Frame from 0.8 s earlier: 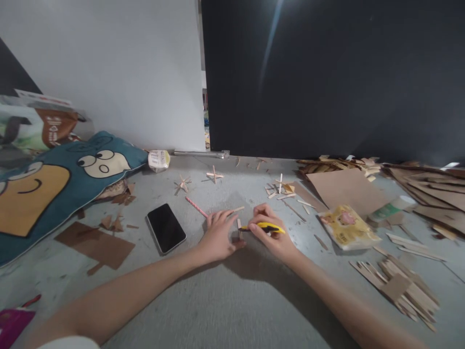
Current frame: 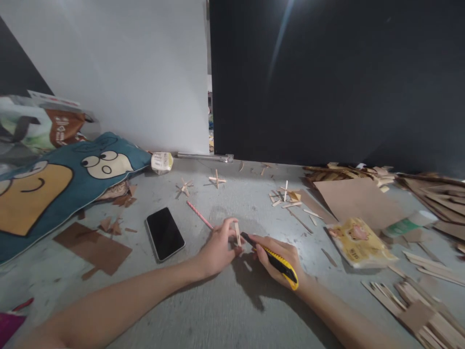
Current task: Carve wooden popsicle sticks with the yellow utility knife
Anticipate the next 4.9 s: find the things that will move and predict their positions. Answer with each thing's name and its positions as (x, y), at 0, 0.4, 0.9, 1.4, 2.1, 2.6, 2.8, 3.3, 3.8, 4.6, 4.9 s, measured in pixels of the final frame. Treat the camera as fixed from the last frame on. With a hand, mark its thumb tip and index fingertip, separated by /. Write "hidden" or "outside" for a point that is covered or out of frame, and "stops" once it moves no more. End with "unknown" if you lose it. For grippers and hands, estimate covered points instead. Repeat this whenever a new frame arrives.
yellow and black utility knife: (274, 260) (270, 263) (269, 264) (270, 264) (271, 264) (276, 247) (277, 241) (273, 263) (272, 261) (275, 254) (277, 246)
left hand: (241, 249)/(240, 223) (243, 235)/(238, 216) (247, 239)/(238, 217) (247, 238)/(240, 219) (244, 238)/(243, 218) (246, 238)/(244, 220) (249, 240)/(246, 220) (249, 237)/(242, 221) (248, 238)/(241, 223) (245, 234)/(245, 220) (248, 237)/(245, 222)
right hand: (259, 246)/(248, 239) (256, 249)/(246, 239) (256, 249)/(244, 237) (256, 249)/(244, 237) (255, 247)/(246, 239) (261, 233)/(252, 232) (263, 230)/(251, 230) (258, 248)/(245, 240) (257, 247)/(245, 238) (259, 240)/(250, 236) (261, 234)/(251, 232)

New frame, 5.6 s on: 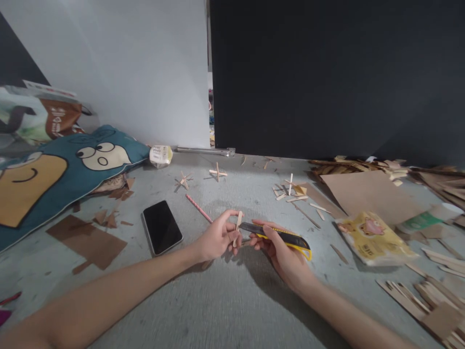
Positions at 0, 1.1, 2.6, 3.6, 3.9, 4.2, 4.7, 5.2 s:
yellow and black utility knife: (278, 238) (278, 247) (277, 238) (277, 238) (277, 238) (286, 235) (268, 256) (266, 259)
short wooden popsicle stick piece: (238, 222) (239, 218) (239, 218) (238, 217) (237, 217) (240, 218) (247, 224) (247, 235)
left hand: (248, 229)/(242, 220) (250, 229)/(243, 218) (247, 224)/(240, 231) (248, 226)/(242, 227) (248, 226)/(242, 227) (251, 230)/(247, 230) (253, 236)/(247, 236) (245, 243)/(250, 245)
right hand: (264, 226)/(253, 224) (260, 232)/(252, 227) (260, 227)/(250, 220) (261, 225)/(251, 221) (260, 226)/(250, 219) (276, 222)/(260, 218) (255, 234)/(250, 235) (255, 236)/(248, 237)

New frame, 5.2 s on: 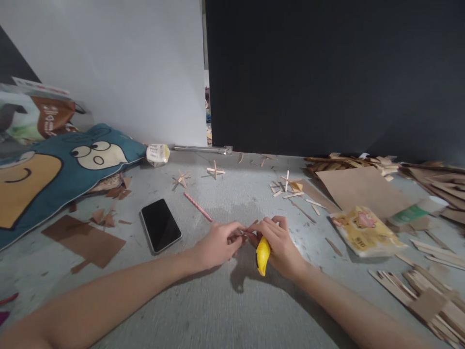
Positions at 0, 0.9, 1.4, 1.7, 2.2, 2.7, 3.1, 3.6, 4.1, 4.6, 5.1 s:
yellow and black utility knife: (263, 253) (270, 251) (276, 246) (271, 246) (270, 245) (270, 246) (268, 251) (268, 252) (274, 240) (277, 236) (275, 232)
short wooden popsicle stick piece: (245, 231) (235, 212) (234, 211) (235, 211) (236, 213) stops
left hand: (243, 238)/(248, 241) (243, 220)/(236, 218) (242, 219)/(236, 217) (242, 222)/(235, 218) (242, 224)/(235, 219) (245, 224)/(240, 215) (245, 223)/(241, 215) (244, 225)/(244, 219) (242, 227)/(242, 222) stops
right hand: (252, 231)/(245, 233) (256, 231)/(253, 234) (259, 236)/(249, 227) (254, 236)/(249, 226) (254, 235)/(249, 225) (255, 234)/(246, 226) (253, 240)/(245, 229) (253, 237)/(246, 229) (258, 229)/(249, 226) (260, 224)/(252, 222) (261, 222)/(251, 220)

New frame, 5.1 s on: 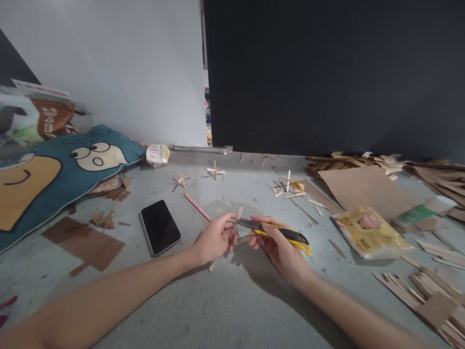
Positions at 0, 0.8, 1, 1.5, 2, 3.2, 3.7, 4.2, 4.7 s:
yellow and black utility knife: (277, 234) (272, 250) (270, 251) (273, 247) (276, 235) (275, 244) (272, 247) (274, 240) (273, 237)
left hand: (241, 228)/(240, 225) (246, 224)/(237, 222) (246, 225)/(237, 222) (246, 223)/(242, 220) (245, 222)/(241, 218) (243, 220)/(239, 219) stops
right hand: (262, 224)/(252, 221) (254, 236)/(248, 227) (253, 237)/(248, 228) (253, 233)/(250, 228) (259, 225)/(253, 221) (257, 231)/(252, 225) (253, 233)/(248, 226) (256, 229)/(250, 223) (257, 228)/(248, 222)

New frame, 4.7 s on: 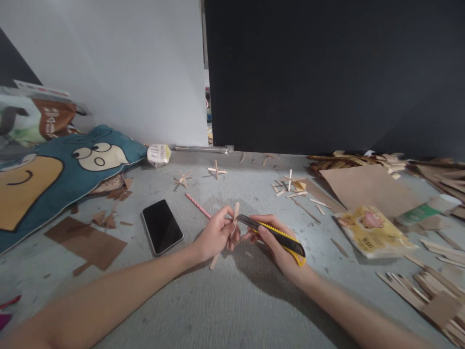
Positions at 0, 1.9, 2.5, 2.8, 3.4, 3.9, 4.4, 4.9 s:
yellow and black utility knife: (275, 237) (284, 235) (262, 248) (262, 250) (265, 252) (264, 252) (264, 251) (259, 255)
short wooden popsicle stick piece: (235, 213) (241, 214) (248, 232) (248, 234) (248, 233) (249, 230) (251, 226) (246, 222)
left hand: (243, 221)/(235, 223) (248, 225)/(244, 228) (246, 237)/(253, 237) (245, 239)/(254, 238) (246, 239)/(253, 239) (245, 239)/(253, 239) (247, 238)/(255, 238) (249, 231)/(247, 236)
right hand: (259, 227)/(250, 222) (274, 221)/(259, 220) (254, 230)/(258, 238) (253, 231)/(255, 238) (257, 234)/(257, 242) (255, 232)/(253, 231) (256, 231)/(251, 231) (253, 235)/(249, 237)

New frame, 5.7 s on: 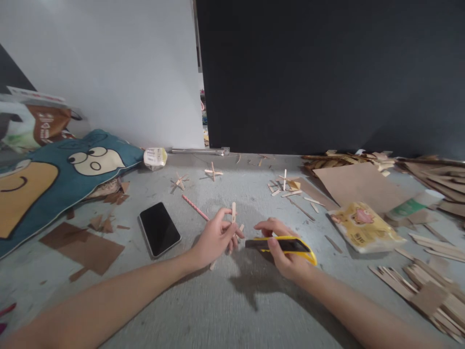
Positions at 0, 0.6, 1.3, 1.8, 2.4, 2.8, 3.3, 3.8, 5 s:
yellow and black utility knife: (282, 246) (269, 248) (269, 254) (274, 249) (274, 237) (274, 237) (275, 243) (269, 255) (271, 255)
short wooden popsicle stick piece: (234, 213) (233, 216) (238, 216) (239, 216) (239, 217) (238, 217) (238, 218) (239, 216) (243, 219)
left hand: (244, 223)/(236, 218) (243, 224)/(235, 222) (244, 225)/(242, 220) (243, 225)/(244, 223) (240, 226)/(240, 228) (237, 228)/(241, 227) (237, 230)/(241, 222) (243, 224)/(244, 221) (238, 224)/(246, 233)
right hand: (264, 235)/(255, 231) (253, 238)/(247, 228) (253, 240)/(246, 233) (253, 232)/(250, 231) (258, 225)/(253, 226) (258, 226)/(252, 226) (256, 230)/(250, 230) (247, 239)/(247, 232) (248, 237)/(252, 237)

